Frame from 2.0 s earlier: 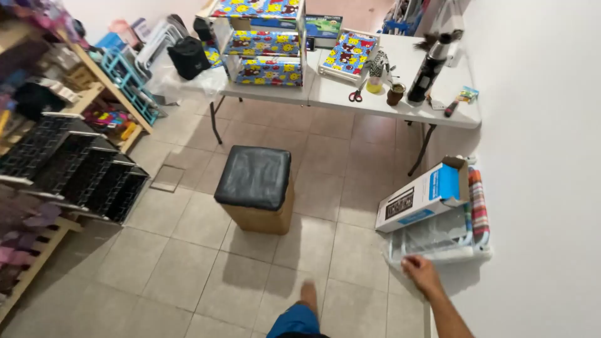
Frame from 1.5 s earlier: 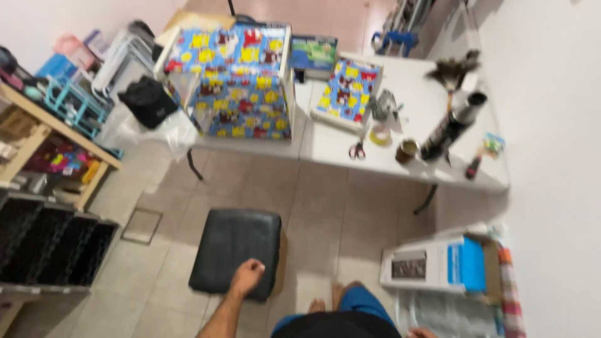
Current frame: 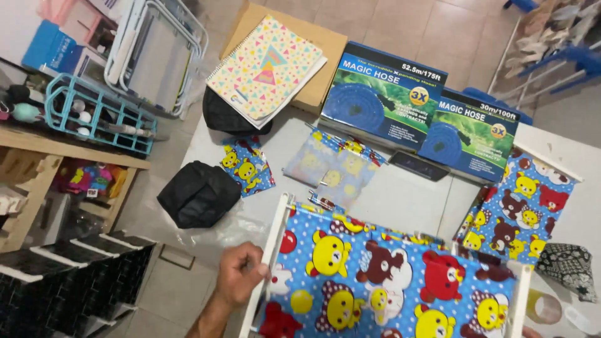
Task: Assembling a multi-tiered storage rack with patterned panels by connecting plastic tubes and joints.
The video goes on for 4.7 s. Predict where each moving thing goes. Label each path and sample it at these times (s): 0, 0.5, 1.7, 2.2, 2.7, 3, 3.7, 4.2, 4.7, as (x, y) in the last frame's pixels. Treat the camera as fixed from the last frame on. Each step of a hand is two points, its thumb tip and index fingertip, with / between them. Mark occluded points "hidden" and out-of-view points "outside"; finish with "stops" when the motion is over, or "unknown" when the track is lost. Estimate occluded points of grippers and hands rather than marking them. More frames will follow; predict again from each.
tiered rack with blue bear-print shelves: hidden hidden (352, 294) (307, 274) stops
small bear-print side panel with metal rods: (317, 164) (323, 168) (292, 161) (249, 138) (236, 161) (228, 163) (289, 176) outside outside
black smartphone: (418, 166) (418, 166) (418, 166) (412, 171) (418, 174) (437, 177) (448, 154) stops
left hand: (265, 265)/(257, 270) (302, 174)/(287, 168) (282, 147)/(278, 146) (208, 138)/(196, 136) (191, 151)/(170, 151) (181, 160)/(163, 158) (235, 173)/(221, 135) (426, 315)/(457, 301) (368, 309)/(384, 282)

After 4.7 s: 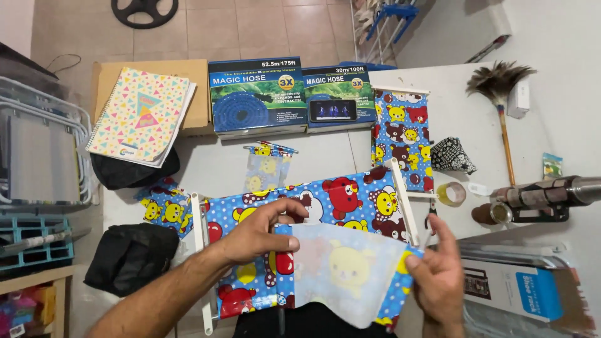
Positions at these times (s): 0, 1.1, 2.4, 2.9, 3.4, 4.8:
small bear-print side panel with metal rods: (346, 272) (450, 209) (448, 212) (429, 210) (422, 209) (428, 218)
left hand: (299, 243)/(306, 220) (440, 139)/(441, 146) (433, 142)/(444, 146) (425, 147)/(428, 155) (424, 147)/(424, 154) (452, 136)/(433, 154)
right hand: (408, 259)/(417, 224) (504, 274)/(557, 275) (497, 272)/(549, 273) (460, 280)/(494, 283) (445, 283)/(472, 288) (456, 293)/(492, 304)

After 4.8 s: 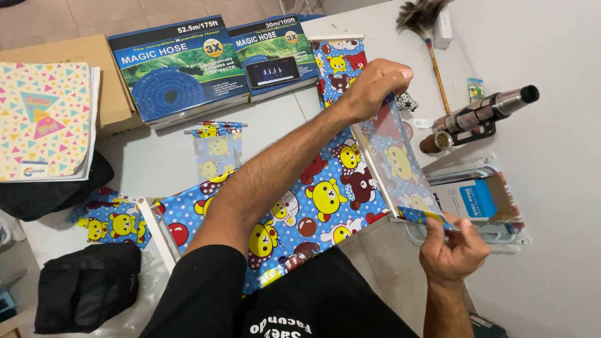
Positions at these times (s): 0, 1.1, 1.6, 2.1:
left hand: (408, 70)/(390, 94) (409, 82)/(388, 101) (401, 71)/(387, 96) (393, 73)/(387, 97)
right hand: (431, 222)/(464, 223) (431, 221)/(462, 224) (432, 221)/(465, 221) (466, 217)/(461, 203)

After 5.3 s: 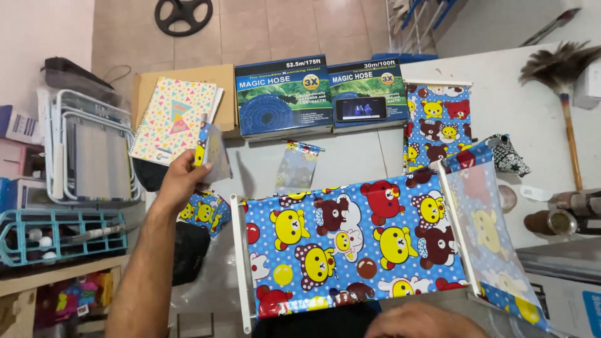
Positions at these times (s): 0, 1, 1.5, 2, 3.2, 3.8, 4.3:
small bear-print side panel with metal rods: (212, 152) (216, 260) (236, 270) (258, 272) (238, 277) (230, 279) (226, 285)
left hand: (212, 163)/(212, 156) (203, 223)/(242, 233) (178, 208)/(183, 163) (233, 195)/(236, 180) (218, 194)/(212, 194) (217, 197)/(211, 194) (216, 204)/(210, 201)
right hand: outside/(355, 330) (176, 281)/(192, 278) (277, 332)/(319, 310) outside outside outside outside

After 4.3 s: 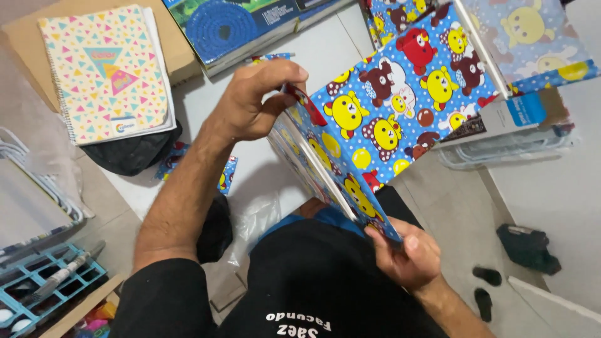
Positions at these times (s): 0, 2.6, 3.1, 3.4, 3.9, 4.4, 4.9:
small bear-print side panel with metal rods: (343, 169) (317, 139) (317, 139) (317, 139) (317, 139) (334, 136) (331, 136)
bear-print shelf panel with white end bars: (394, 15) hidden outside outside (529, 21) (450, 50) (432, 74)
left hand: (293, 93)/(302, 80) (309, 209)/(301, 194) (437, 61)/outside (527, 80)/outside (243, 89)/(254, 64) (271, 30)/(287, 16) (267, 26)/(287, 27)

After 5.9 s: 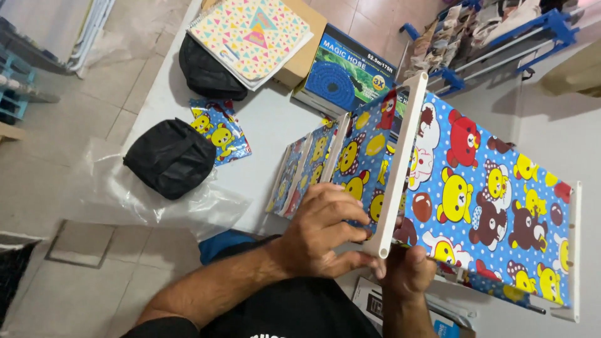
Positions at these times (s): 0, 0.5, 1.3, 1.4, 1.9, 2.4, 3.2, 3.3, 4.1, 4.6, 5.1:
small bear-print side panel with metal rods: (493, 286) (493, 286) (493, 286) (493, 286) (493, 286) (493, 286) (493, 286) (493, 286) (471, 259) (459, 245) (491, 235)
bear-print shelf panel with white end bars: (488, 197) (478, 202) (479, 203) (477, 197) (481, 199) (479, 196) (489, 218) (479, 217) (479, 217) (488, 215) (544, 233)
left hand: (378, 265)/(362, 238) (379, 267)/(358, 243) (376, 266)/(356, 245) (375, 266)/(356, 244) (374, 268)/(355, 246) (385, 259)/(360, 242) (439, 57)/(436, 71) (427, 68)/(431, 80) (525, 85)/(514, 68) (565, 204)/(542, 185) outside/(573, 185)
right hand: (421, 254)/(402, 201) (418, 253)/(401, 212) (416, 252)/(399, 215) (417, 251)/(401, 213) (416, 254)/(410, 211) (414, 248)/(411, 205) (389, 303)/(374, 277) (390, 299)/(377, 275) (535, 282)/(524, 276) (525, 188)/(510, 182) (549, 194)/(534, 190)

